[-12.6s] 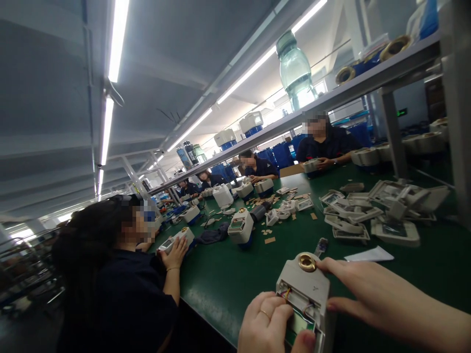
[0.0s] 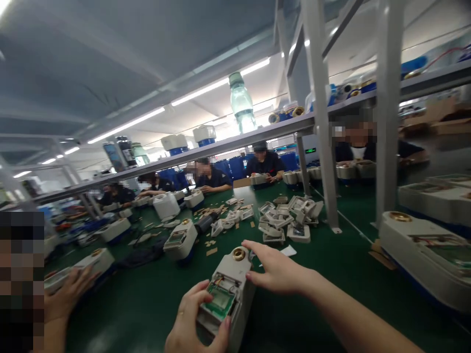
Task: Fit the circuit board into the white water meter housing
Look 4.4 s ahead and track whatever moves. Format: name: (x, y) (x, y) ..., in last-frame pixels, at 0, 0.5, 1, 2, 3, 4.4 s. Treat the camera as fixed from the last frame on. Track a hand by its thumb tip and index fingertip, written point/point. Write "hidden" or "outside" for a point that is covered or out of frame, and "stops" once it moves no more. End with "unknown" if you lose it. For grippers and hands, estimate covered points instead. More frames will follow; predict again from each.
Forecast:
white water meter housing: (229, 292) (226, 304) (225, 296) (232, 293) (229, 294) (228, 299)
white glue tube: (287, 252) (287, 252) (287, 252) (287, 252) (287, 252) (275, 258)
left hand: (217, 311)/(207, 298) (225, 277)/(213, 267) (210, 288)/(200, 256) (231, 339)/(214, 293) (224, 330)/(217, 311) (204, 349)/(179, 316)
right hand: (246, 278)/(240, 245) (229, 306)/(222, 255) (230, 294)/(224, 256) (266, 245)/(264, 222) (276, 228)/(275, 210) (273, 248)/(272, 242)

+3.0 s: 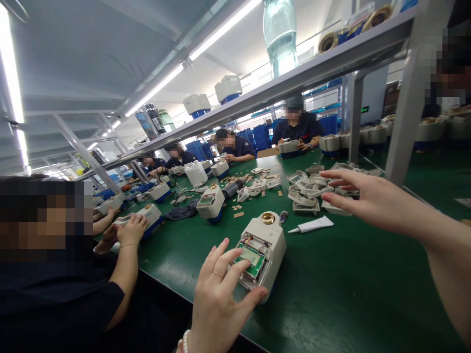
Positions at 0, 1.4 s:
left hand: (257, 281)/(250, 265) (238, 289)/(215, 261)
right hand: (322, 193)/(319, 173) (308, 216)/(307, 211)

